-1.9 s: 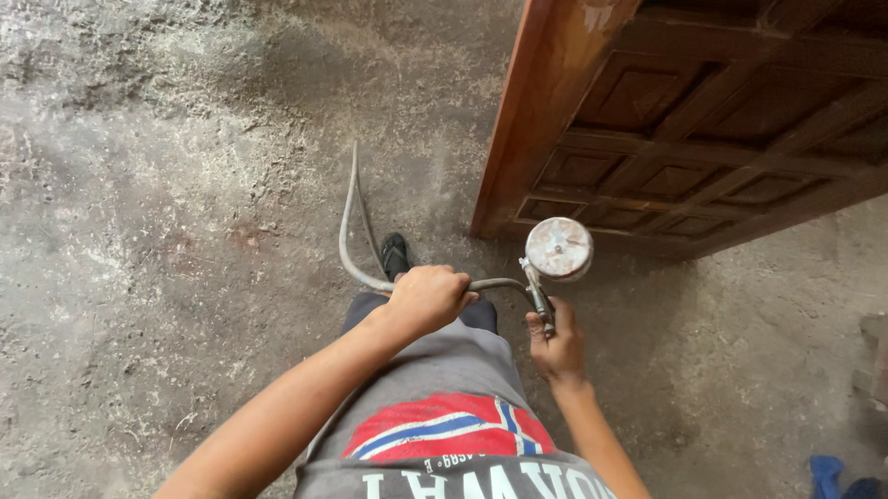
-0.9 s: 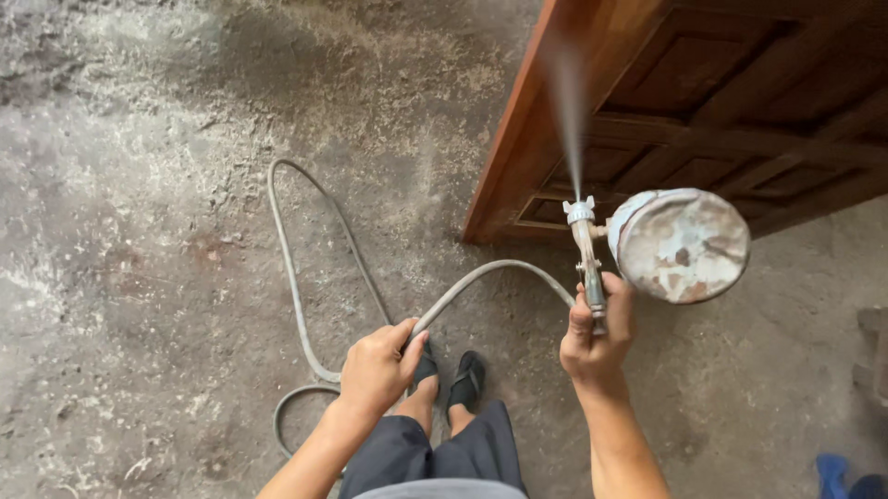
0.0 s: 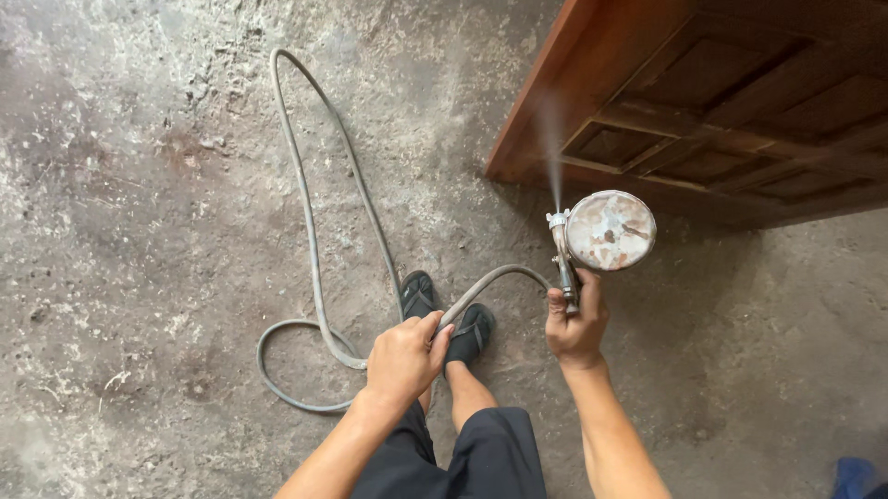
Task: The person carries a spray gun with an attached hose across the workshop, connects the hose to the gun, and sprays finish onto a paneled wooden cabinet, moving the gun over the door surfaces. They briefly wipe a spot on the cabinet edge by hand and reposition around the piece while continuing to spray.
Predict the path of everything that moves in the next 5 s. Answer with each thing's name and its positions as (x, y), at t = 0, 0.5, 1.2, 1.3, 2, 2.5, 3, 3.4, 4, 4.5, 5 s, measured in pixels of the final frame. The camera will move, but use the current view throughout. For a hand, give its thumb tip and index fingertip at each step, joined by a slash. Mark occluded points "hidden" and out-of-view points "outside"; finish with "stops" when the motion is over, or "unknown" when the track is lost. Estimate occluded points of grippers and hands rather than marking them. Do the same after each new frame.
metal spray gun with paint cup: (586, 247) (544, 260) (510, 265) (508, 262) (561, 260) (735, 236) outside hidden outside hidden outside
long gray air hose: (340, 356) (352, 352) (370, 338) (370, 337) (341, 353) (278, 408) (157, 322) (159, 259) (211, 244) (194, 235) (222, 246)
left hand: (450, 329)/(442, 316) (456, 331)/(446, 318) (463, 341)/(460, 324) (463, 341)/(460, 324) (452, 344)/(450, 322) (428, 358)/(430, 322) (378, 272)/(384, 225) (423, 214)/(436, 152) (487, 232)/(499, 176) (486, 215)/(498, 152) (482, 243)/(495, 191)
right hand: (550, 288)/(571, 271) (519, 292)/(539, 278) (493, 285)/(511, 274) (491, 283)/(509, 272) (538, 305)/(558, 289) (657, 344)/(694, 309) (781, 336)/(816, 282) unknown

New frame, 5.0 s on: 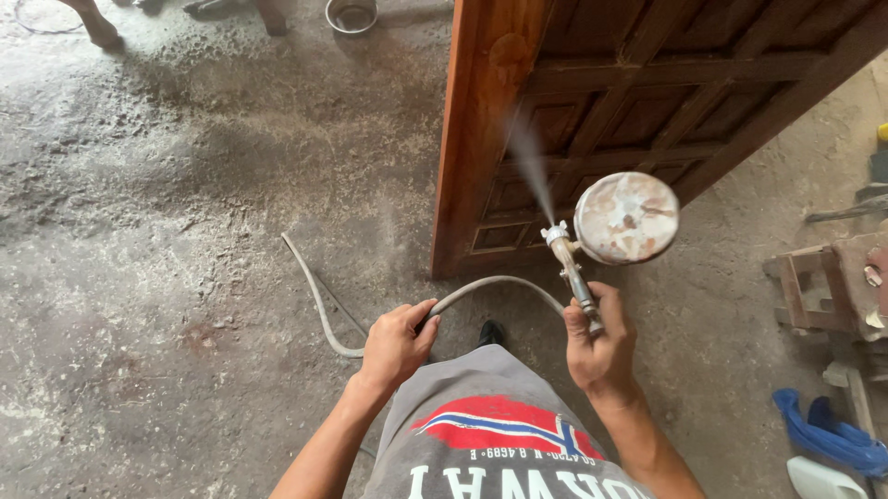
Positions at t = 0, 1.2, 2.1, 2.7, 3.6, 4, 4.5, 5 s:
metal spray gun with paint cup: (592, 241) (610, 249) (584, 240) (662, 314) (800, 446) (746, 401) (633, 429) (437, 309)
long gray air hose: (344, 352) (344, 356) (336, 365) (383, 352) (518, 456) outside outside (295, 454)
left hand: (436, 318)/(434, 299) (434, 318)/(433, 298) (427, 326)/(424, 307) (366, 361)/(363, 355) (595, 458)/(579, 450) outside outside (296, 477)/(283, 462)
right hand: (568, 307)/(583, 292) (575, 316)/(589, 292) (561, 304)/(577, 286) (640, 380)/(619, 353) (759, 478)/(738, 468) (741, 462)/(711, 433) (638, 493)/(607, 446) (461, 377)/(444, 348)

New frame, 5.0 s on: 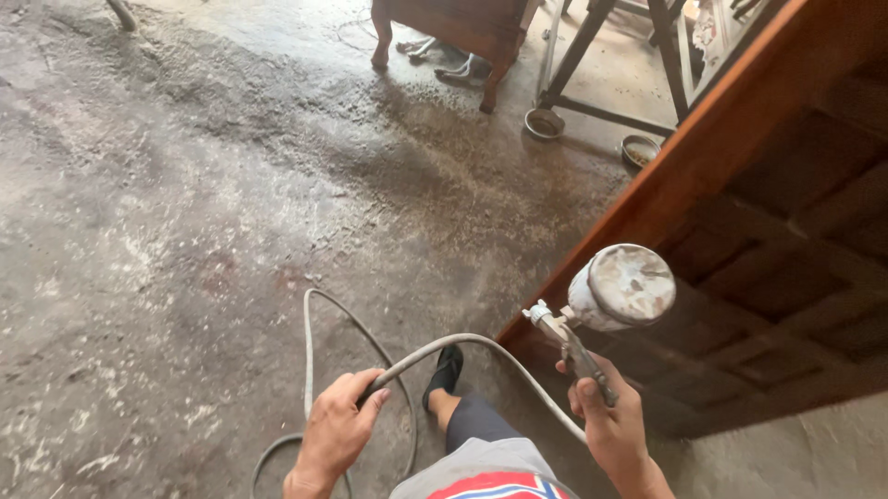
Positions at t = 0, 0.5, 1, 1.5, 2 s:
metal spray gun with paint cup: (590, 313) (586, 149) (598, 119) (602, 163) (631, 369)
long gray air hose: (391, 371) (429, 186) (466, 118) (487, 129) (525, 244)
left hand: (382, 391)/(378, 373) (417, 197)/(413, 185) (445, 121)/(448, 115) (467, 127)/(473, 126) (502, 233)/(496, 228)
right hand: (586, 379)/(570, 356) (576, 190)/(562, 194) (565, 137)/(561, 148) (558, 165)/(566, 180) (570, 357)/(572, 353)

